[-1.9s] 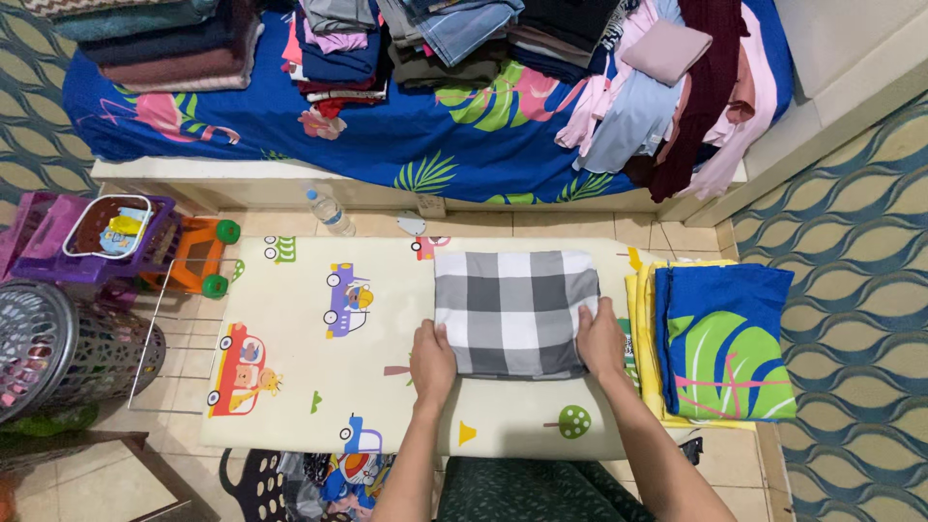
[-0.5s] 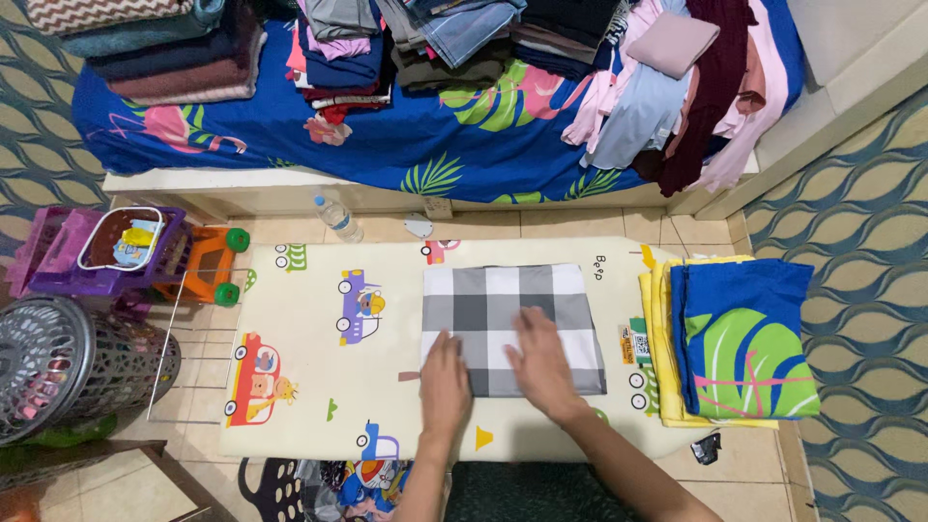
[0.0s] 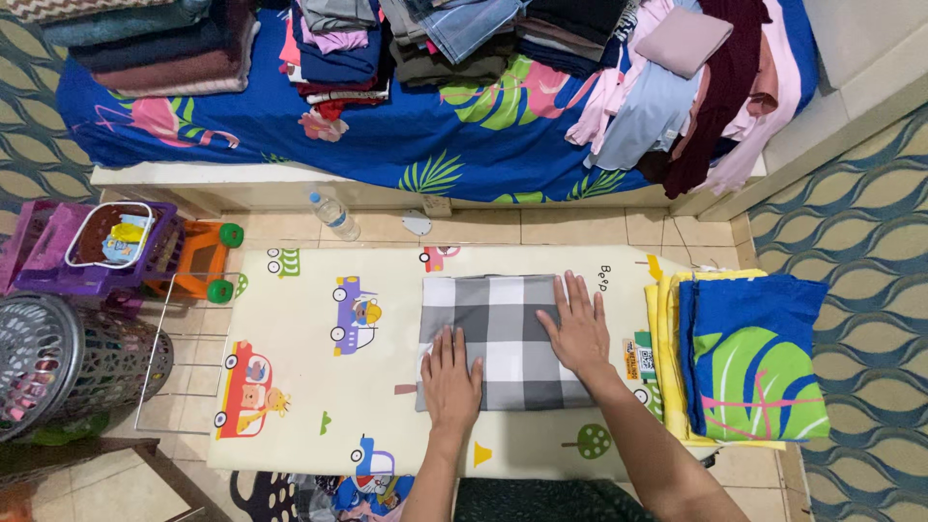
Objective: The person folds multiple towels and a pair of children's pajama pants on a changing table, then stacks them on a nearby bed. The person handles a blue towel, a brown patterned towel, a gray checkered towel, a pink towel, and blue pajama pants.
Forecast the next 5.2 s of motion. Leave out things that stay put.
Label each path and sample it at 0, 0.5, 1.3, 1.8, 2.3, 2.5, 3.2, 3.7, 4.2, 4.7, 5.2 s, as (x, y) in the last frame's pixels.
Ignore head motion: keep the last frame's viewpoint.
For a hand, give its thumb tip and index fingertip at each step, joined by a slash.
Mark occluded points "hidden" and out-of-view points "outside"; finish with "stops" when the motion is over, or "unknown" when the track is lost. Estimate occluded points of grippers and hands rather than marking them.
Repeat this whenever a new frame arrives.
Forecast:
gray checkered towel: (506, 342) (505, 341) (513, 350) (549, 346) (561, 340) (564, 340) (560, 340) (563, 345) (627, 498) (828, 406) (771, 346)
left hand: (477, 361)/(457, 332) (443, 306)/(424, 279) (440, 394)/(425, 400) (529, 394)/(527, 374) (552, 379)/(543, 356) (551, 379)/(540, 344) (544, 331)/(536, 293) (523, 380)/(523, 383) (556, 412)/(571, 411) (744, 312)/(735, 287) (717, 304)/(691, 261)
right hand: (539, 314)/(558, 277) (538, 312)/(558, 274) (525, 378)/(536, 334) (556, 326)/(522, 323) (577, 349)/(574, 341) (586, 358)/(586, 351) (584, 361)/(609, 347) (586, 374)/(581, 367) (667, 516)/(664, 462) (863, 459)/(863, 422) (773, 380)/(780, 365)

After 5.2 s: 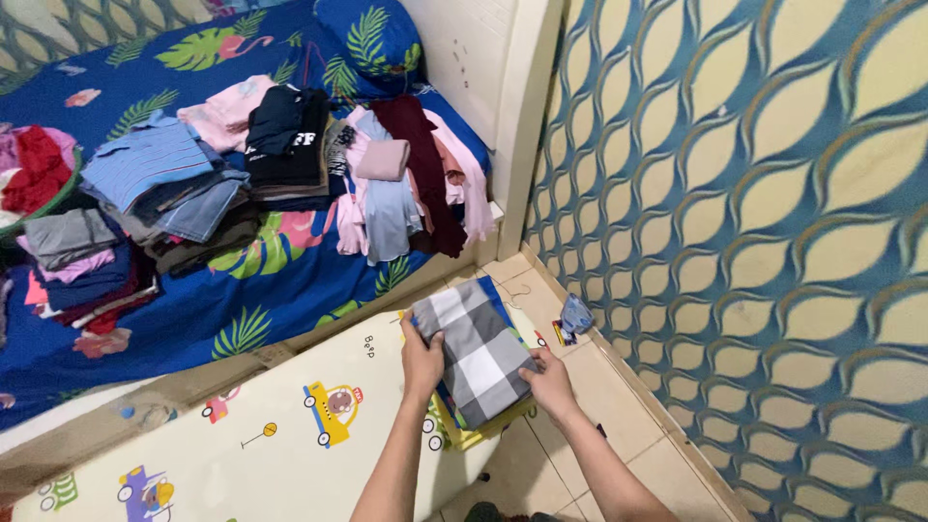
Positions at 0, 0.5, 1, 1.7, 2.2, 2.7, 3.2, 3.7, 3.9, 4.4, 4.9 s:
left hand: (440, 337)/(410, 315) (410, 359)/(369, 351) outside outside outside outside outside outside outside outside outside
right hand: (521, 372)/(523, 357) (509, 369)/(520, 339) (326, 517)/(317, 462) outside outside outside outside outside outside outside outside

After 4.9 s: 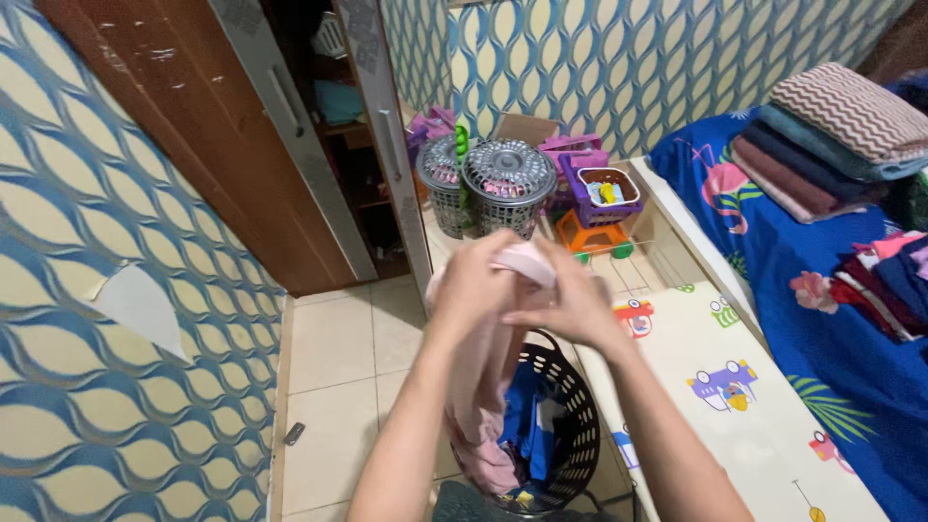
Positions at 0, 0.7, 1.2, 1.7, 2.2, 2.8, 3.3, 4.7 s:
pink towel: (489, 355) (488, 320) (547, 318) (550, 410) outside outside outside (730, 501)
left hand: (505, 266)/(514, 247) (495, 390)/(464, 366) (477, 433)/(461, 424) (462, 384)/(478, 362) (579, 481)/(598, 466) (650, 368)/(664, 368) (665, 415)/(637, 382) (640, 420)/(646, 449)
right hand: (515, 317)/(543, 242) (559, 244)/(542, 229) (660, 244)/(640, 220) (602, 430)/(607, 388) (714, 502)/(713, 468) outside outside outside

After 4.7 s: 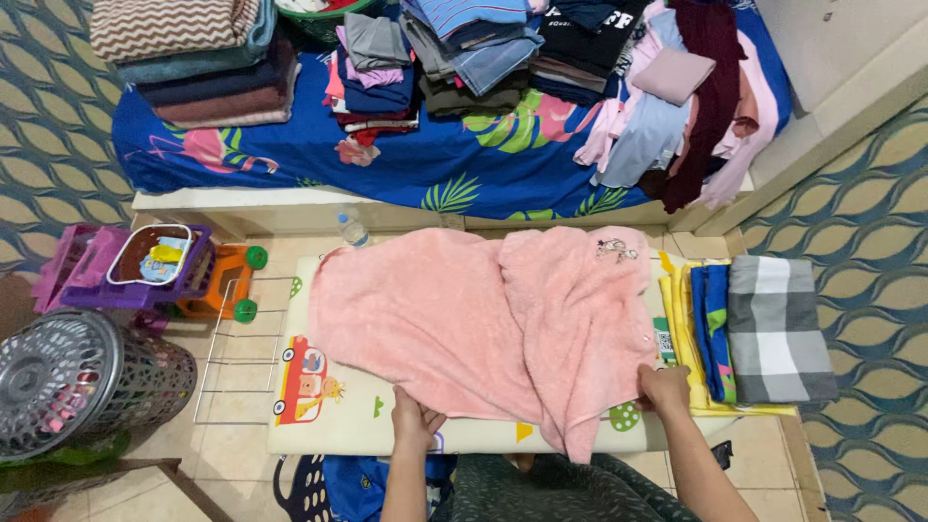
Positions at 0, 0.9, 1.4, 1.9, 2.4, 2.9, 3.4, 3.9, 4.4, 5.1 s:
pink towel: (486, 326) (496, 320) (509, 294) (512, 289) (507, 282) (515, 305) (554, 237) (532, 184) (499, 208) (502, 233)
left hand: (400, 386)/(428, 386) (327, 340)/(316, 312) (533, 279)/(525, 271) (534, 283)/(529, 272) (533, 280)/(535, 271) (541, 277)/(535, 264) (451, 325)/(441, 313) (275, 184)/(286, 179) (310, 186)/(318, 184) (217, 308)/(256, 271)
right hand: (642, 369)/(678, 376) (682, 303)/(688, 285) (556, 315)/(559, 276) (561, 323)/(557, 317) (552, 326)/(545, 311) (556, 255)/(552, 244) (717, 84)/(735, 69) (834, 85)/(860, 81) (688, 147)/(685, 138) (800, 267)/(798, 242)

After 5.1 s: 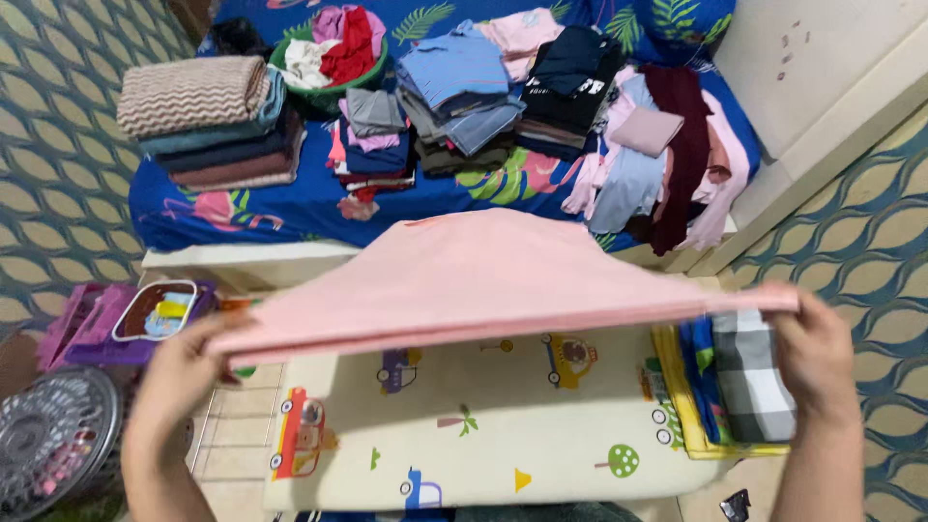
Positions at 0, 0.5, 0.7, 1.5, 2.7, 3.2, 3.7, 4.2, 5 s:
pink towel: (486, 283) (500, 377) (495, 343) (499, 338) (494, 378) (490, 375) (486, 368) (486, 379) (486, 367)
left hand: (220, 359)/(258, 323) (312, 488)/(324, 473) (319, 372)/(327, 373) (355, 373)/(353, 386) (330, 470)/(317, 483) (347, 420)/(321, 429) (349, 392)/(327, 396) (341, 414)/(323, 421) (346, 276)/(355, 278)
right hand: (767, 308)/(763, 285) (715, 393)/(703, 389) (686, 313)/(676, 313) (643, 363)/(641, 351) (674, 411)/(675, 410) (634, 418)/(658, 404) (609, 375)/(642, 369) (623, 390)/(655, 364) (571, 375)/(587, 344)

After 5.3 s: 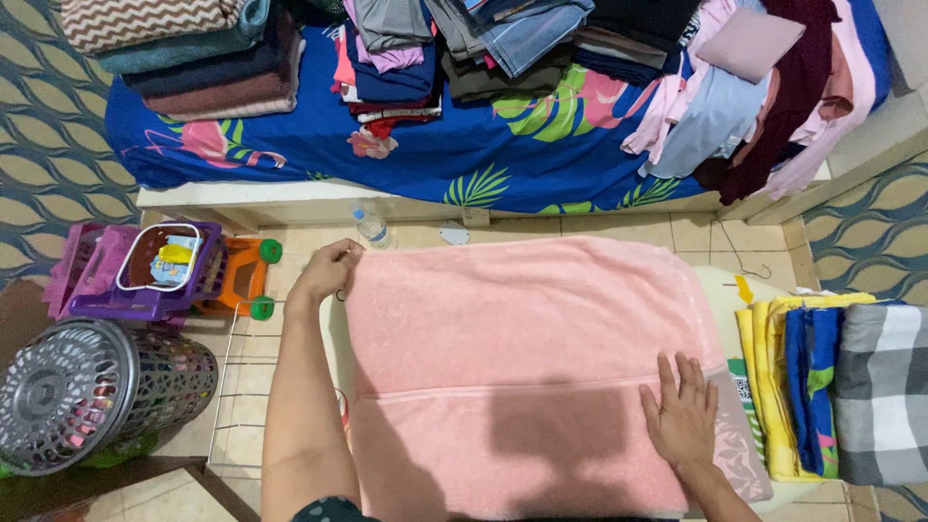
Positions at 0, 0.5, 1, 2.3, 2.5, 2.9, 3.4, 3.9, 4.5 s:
pink towel: (539, 377) (531, 386) (531, 400) (531, 337) (560, 361) (545, 399) (537, 396) (532, 399) (528, 402)
left hand: (355, 257)/(360, 256) (409, 395)/(388, 389) (339, 443)/(347, 422) (353, 380)/(339, 393) (328, 420)/(310, 438) (377, 495)/(366, 495) (376, 385)/(365, 377) (354, 412)/(344, 398) (415, 433)/(394, 405)
right hand: (644, 391)/(666, 355) (651, 392)/(674, 368) (738, 385)/(733, 371) (738, 341)/(738, 333) (812, 363)/(803, 346) (730, 438)/(745, 430) (651, 340)/(646, 305) (663, 314)/(660, 295) (511, 392)/(513, 345)

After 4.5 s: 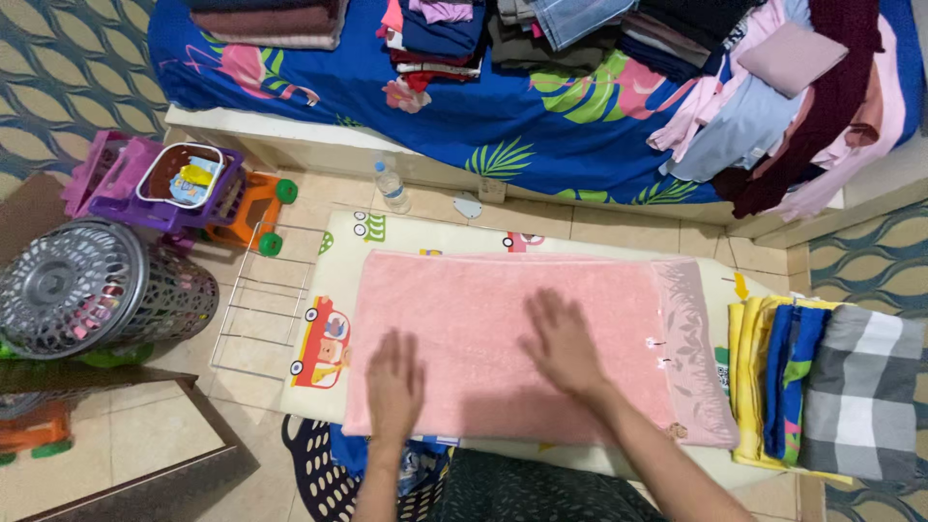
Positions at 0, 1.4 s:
pink towel: (534, 348) (597, 349)
left hand: (421, 361)/(406, 332) (568, 433)/(558, 392)
right hand: (519, 337)/(528, 294) (536, 322)/(535, 312)

